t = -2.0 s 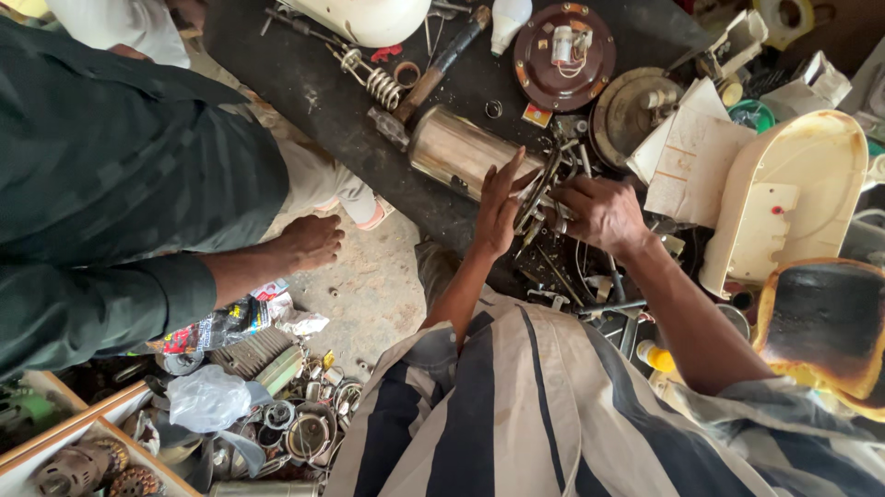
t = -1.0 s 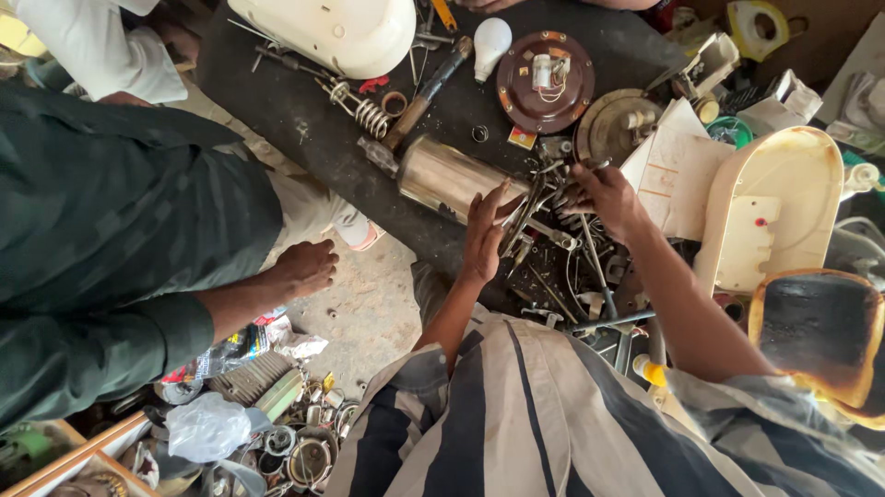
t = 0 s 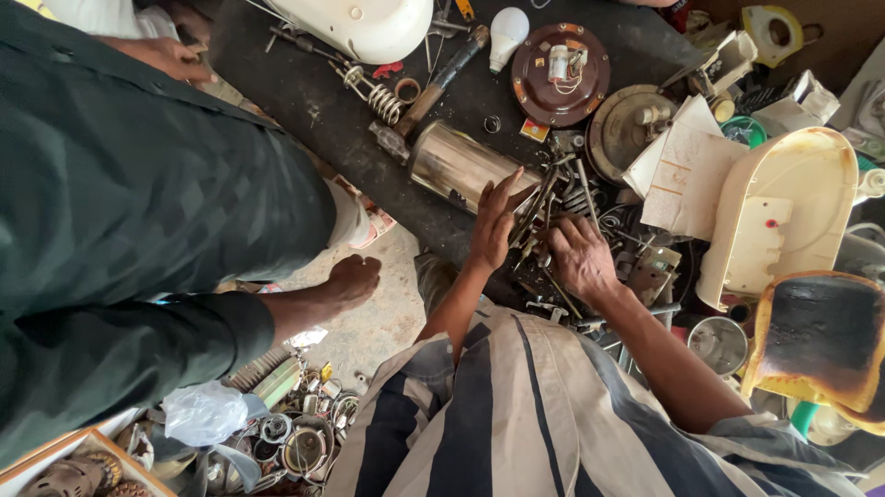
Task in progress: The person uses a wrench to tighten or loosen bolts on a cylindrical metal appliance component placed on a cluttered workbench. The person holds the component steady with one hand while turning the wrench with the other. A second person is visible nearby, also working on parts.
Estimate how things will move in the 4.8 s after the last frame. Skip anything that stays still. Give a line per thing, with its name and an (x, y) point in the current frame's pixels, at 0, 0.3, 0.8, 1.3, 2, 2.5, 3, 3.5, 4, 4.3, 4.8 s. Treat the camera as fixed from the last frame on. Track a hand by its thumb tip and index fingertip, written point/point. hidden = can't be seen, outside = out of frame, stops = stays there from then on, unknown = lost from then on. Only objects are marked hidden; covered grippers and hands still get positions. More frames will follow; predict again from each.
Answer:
small metal wrench: (553, 240) (561, 230) (561, 225) (587, 195) (593, 161) (571, 147) (549, 237) (547, 235) (556, 238) (565, 234) (552, 245)
left hand: (503, 209)/(517, 171) (508, 209)/(519, 171) (506, 212)/(518, 173) (511, 214)/(514, 170) (507, 213)/(513, 174) (508, 203)/(517, 166) (508, 198)/(517, 160) (510, 195)/(520, 160) (515, 202)/(520, 160) (516, 213)/(518, 168) (522, 210)/(521, 176)
right hand: (542, 244)/(543, 232) (551, 223)/(558, 215) (554, 223)/(553, 199) (574, 192)/(580, 180) (589, 155)/(576, 171) (570, 144)/(571, 151) (543, 236)/(547, 225) (538, 234)/(551, 222) (546, 231)/(552, 214) (556, 231)/(562, 214) (546, 249)/(543, 229)

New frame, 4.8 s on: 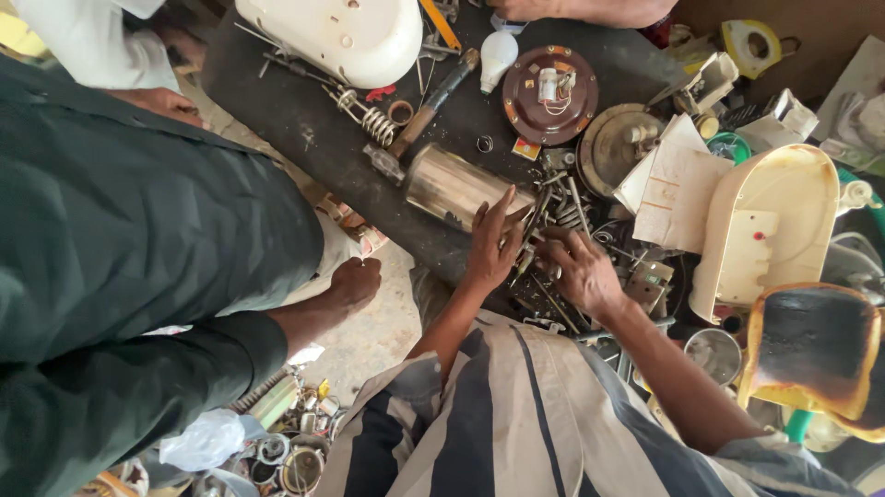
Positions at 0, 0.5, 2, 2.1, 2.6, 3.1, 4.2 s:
steel cylindrical heater tank: (466, 193) (461, 203) (447, 213) stops
small metal wrench: (546, 260) (550, 272) (514, 322) (514, 326) (519, 325) (523, 323) hidden
left hand: (516, 225)/(513, 192) (498, 241)/(493, 204) (508, 222)/(523, 180) (508, 223)/(526, 179) (492, 217)/(493, 171) (505, 230)/(516, 190) (466, 309)/(472, 312)
right hand: (541, 263)/(537, 244) (550, 269)/(543, 255) (513, 325)/(500, 311) (514, 329)/(502, 312) (513, 329)/(507, 310) (513, 322)/(507, 305) (554, 314)/(544, 298)

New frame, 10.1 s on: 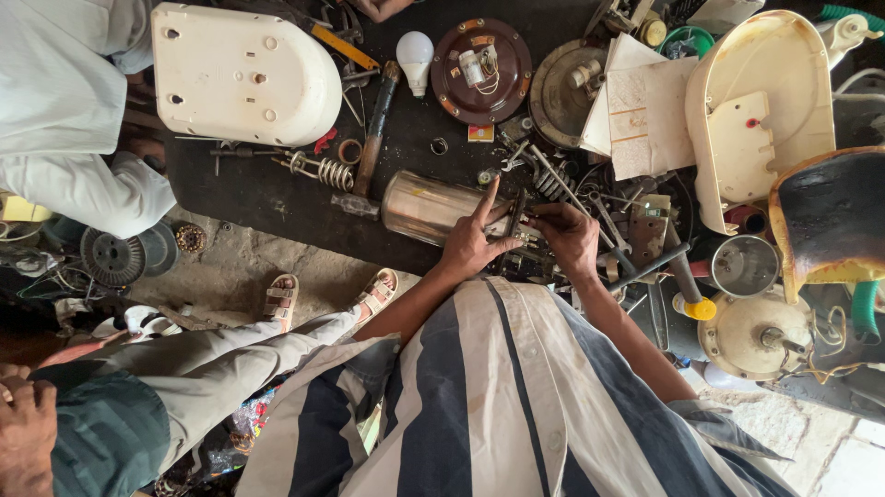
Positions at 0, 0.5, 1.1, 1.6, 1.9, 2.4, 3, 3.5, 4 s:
right hand: (536, 222)/(537, 210) (535, 223)/(539, 210) (534, 221)/(535, 206) (537, 204)/(534, 223) (534, 213)/(536, 224) (537, 203)/(536, 225) (533, 210)/(535, 215) (537, 203)/(536, 216) (535, 220)/(530, 222)

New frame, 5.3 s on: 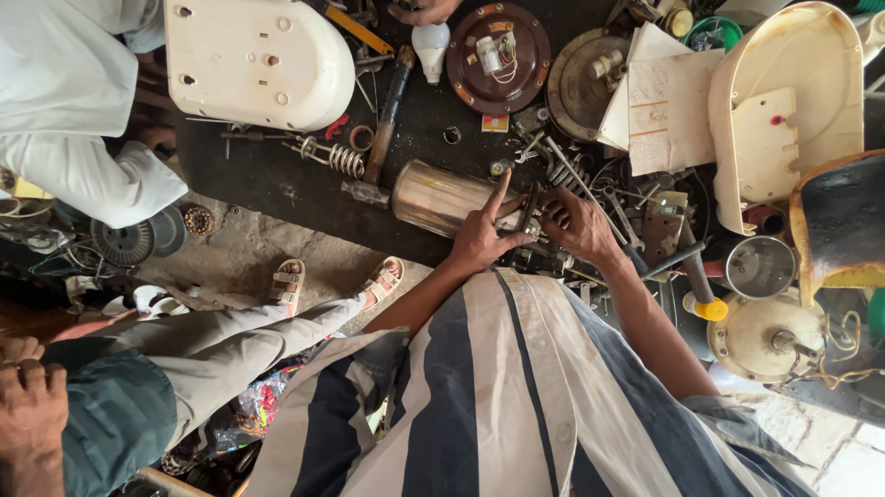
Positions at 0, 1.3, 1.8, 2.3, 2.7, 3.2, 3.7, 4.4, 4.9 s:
steel cylindrical heater tank: (455, 202) (457, 201) (457, 201) (459, 200) (459, 200) (460, 201) (476, 182) (474, 183) (470, 177)
left hand: (533, 240)/(502, 168) (535, 239)/(504, 166) (534, 241)/(503, 167) (537, 239)/(505, 165) (536, 238)/(504, 165) (535, 235)/(513, 166) (534, 235)/(528, 169) (538, 230)/(528, 171) (530, 220)/(516, 166)
right hand: (548, 219)/(547, 206) (545, 215)/(548, 204) (551, 193)/(551, 203) (552, 204)/(549, 205) (548, 203)/(549, 207) (548, 209)/(555, 206) (549, 220)/(558, 214) (556, 213)/(558, 216) (542, 201)/(535, 210)

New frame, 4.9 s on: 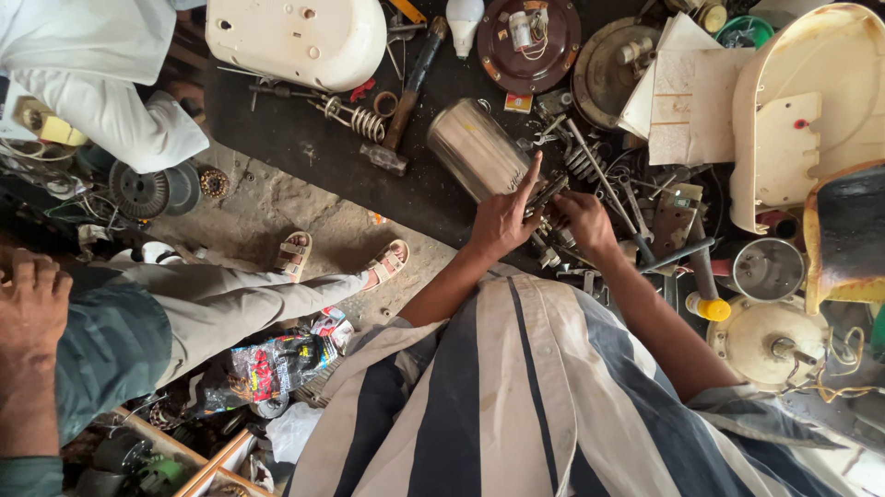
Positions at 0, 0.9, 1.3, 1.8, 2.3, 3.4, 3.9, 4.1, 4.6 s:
steel cylindrical heater tank: (487, 160) (484, 154) (484, 154) (473, 158) (467, 165) stops
small metal wrench: (559, 207) (561, 198) (561, 196) (554, 189) (552, 182) (551, 177) (551, 152) (550, 153) (545, 162)
left hand: (542, 211)/(533, 153) (536, 201)/(528, 144) (537, 200)/(527, 141) (533, 195)/(505, 152) (491, 171)/(491, 147) (520, 121)/(539, 144) (521, 147)/(542, 138) (514, 148)/(531, 128) (511, 155)/(525, 135)
right hand: (555, 195)/(547, 204) (552, 194)/(556, 191) (547, 195)/(553, 191) (542, 189)/(545, 185) (543, 182)/(549, 175) (547, 176)/(553, 172) (548, 156)/(555, 148) (542, 156)/(549, 150) (537, 162)/(540, 153)

